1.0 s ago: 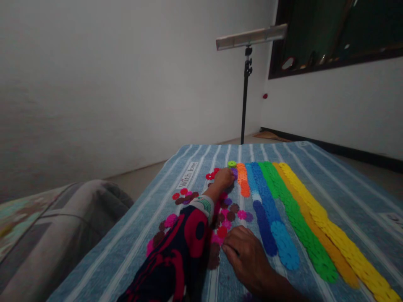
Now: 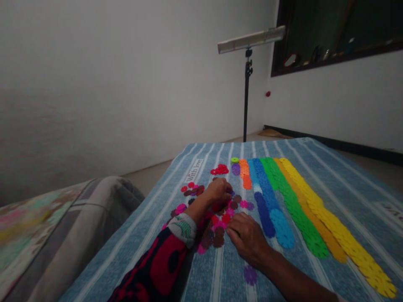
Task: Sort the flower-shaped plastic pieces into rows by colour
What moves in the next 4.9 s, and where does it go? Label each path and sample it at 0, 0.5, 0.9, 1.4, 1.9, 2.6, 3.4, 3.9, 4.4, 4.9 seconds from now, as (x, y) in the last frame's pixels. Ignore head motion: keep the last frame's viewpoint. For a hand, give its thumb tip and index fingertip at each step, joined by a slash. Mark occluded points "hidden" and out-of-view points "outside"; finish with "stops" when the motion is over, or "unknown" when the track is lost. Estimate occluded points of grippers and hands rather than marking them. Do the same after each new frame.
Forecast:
purple flower-shaped plastic piece: (231, 194) (231, 195) hidden hidden hidden (232, 183) (235, 171) stops
purple flower-shaped plastic piece: (250, 206) (250, 206) (250, 206) (250, 206) (242, 196) (232, 184) (235, 172) stops
left hand: (228, 197)/(229, 196) (230, 195)/(229, 196) (243, 198)/(242, 202) (250, 207)/(251, 206) (246, 209)/(246, 208) (231, 181)/(230, 182) (231, 172)/(234, 170) (215, 193)/(217, 196) (198, 207)/(201, 210) (205, 218)/(208, 221)

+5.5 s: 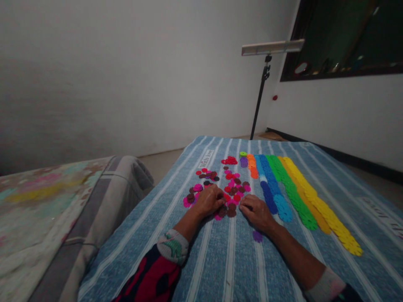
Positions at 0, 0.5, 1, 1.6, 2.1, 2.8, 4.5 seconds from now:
purple flower-shaped plastic piece: (258, 236) (258, 236) (258, 236) (258, 236) (258, 236) (257, 232) (257, 201)
left hand: (223, 201)/(221, 202) (221, 197)/(218, 196) (217, 198)/(213, 198) (218, 202)/(216, 201) (218, 201)/(216, 202) (218, 200)/(216, 201) (265, 224)/(260, 223)
right hand: (241, 206)/(241, 212) (242, 207)/(242, 214) (242, 208)/(242, 214) (243, 208)/(242, 215) (243, 209)/(242, 216) (257, 237)/(254, 232) (255, 196)/(260, 200)

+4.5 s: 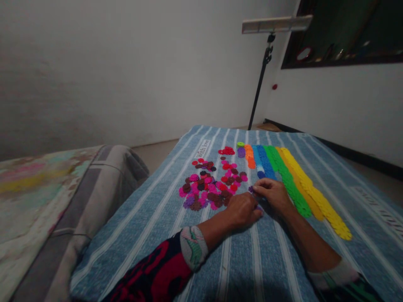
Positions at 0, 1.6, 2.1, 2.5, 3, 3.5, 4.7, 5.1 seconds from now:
purple flower-shaped plastic piece: (253, 190) hidden (238, 153) (239, 153) stops
right hand: (251, 186)/(255, 190) (242, 187)/(242, 192) (238, 194)/(236, 199) (238, 194)/(235, 199) (238, 194)/(235, 199) (238, 194)/(236, 199) stops

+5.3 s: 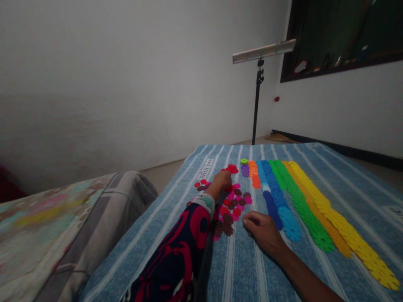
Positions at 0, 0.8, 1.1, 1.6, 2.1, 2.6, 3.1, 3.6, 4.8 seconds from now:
purple flower-shaped plastic piece: hidden (211, 188) (201, 195) (194, 211) (188, 230) (189, 229) (187, 229) (226, 186) (247, 172)
purple flower-shaped plastic piece: (189, 232) (189, 232) (189, 232) (189, 232) (189, 232) (192, 235) (189, 231) (226, 188) (247, 174)
left hand: (227, 185)/(230, 182) (208, 189)/(210, 185) (202, 196)/(204, 193) (194, 211)/(197, 209) (188, 233)/(188, 231) (190, 241)/(189, 234) (189, 232)/(185, 230) (228, 189)/(224, 188) (247, 177)/(244, 173)

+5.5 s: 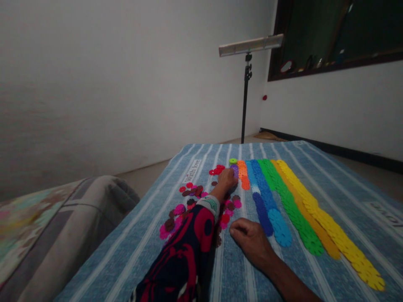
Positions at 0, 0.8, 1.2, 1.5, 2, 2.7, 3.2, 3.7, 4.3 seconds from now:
purple flower-shaped plastic piece: (168, 255) (168, 255) (168, 255) (168, 255) (166, 254) hidden hidden (186, 240) hidden
left hand: (234, 179)/(233, 176) (234, 179)/(233, 175) (219, 189)/(219, 189) (180, 227)/(182, 228) (169, 256)/(166, 254) (186, 251)/(182, 253) (184, 244)/(184, 249) (188, 236)/(186, 240) (187, 251)/(183, 253)

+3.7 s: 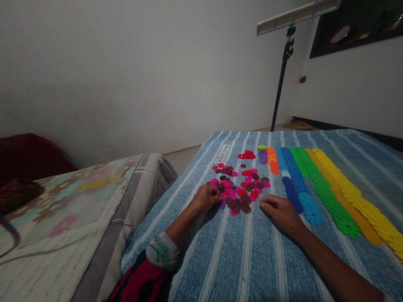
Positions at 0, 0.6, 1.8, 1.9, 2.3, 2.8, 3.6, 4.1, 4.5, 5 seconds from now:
purple flower-shaped plastic piece: (220, 200) hidden (257, 160) (260, 159) (261, 158) (263, 161) stops
left hand: (220, 199)/(218, 201) (219, 209)/(216, 210) (253, 162)/(257, 162) (255, 160)/(260, 159) (256, 161)/(260, 160) (256, 161)/(260, 161) (235, 175)/(237, 177) (224, 207)/(227, 210) (223, 207)/(223, 211) (228, 207)/(231, 209)
right hand: (261, 204)/(260, 208) (261, 204)/(260, 208) (259, 201)/(257, 206) (259, 201)/(256, 206) (259, 201)/(256, 205) (259, 201)/(256, 205) (260, 201)/(258, 206) (255, 208)/(249, 208) (239, 220)/(237, 203) (239, 221)/(237, 208)

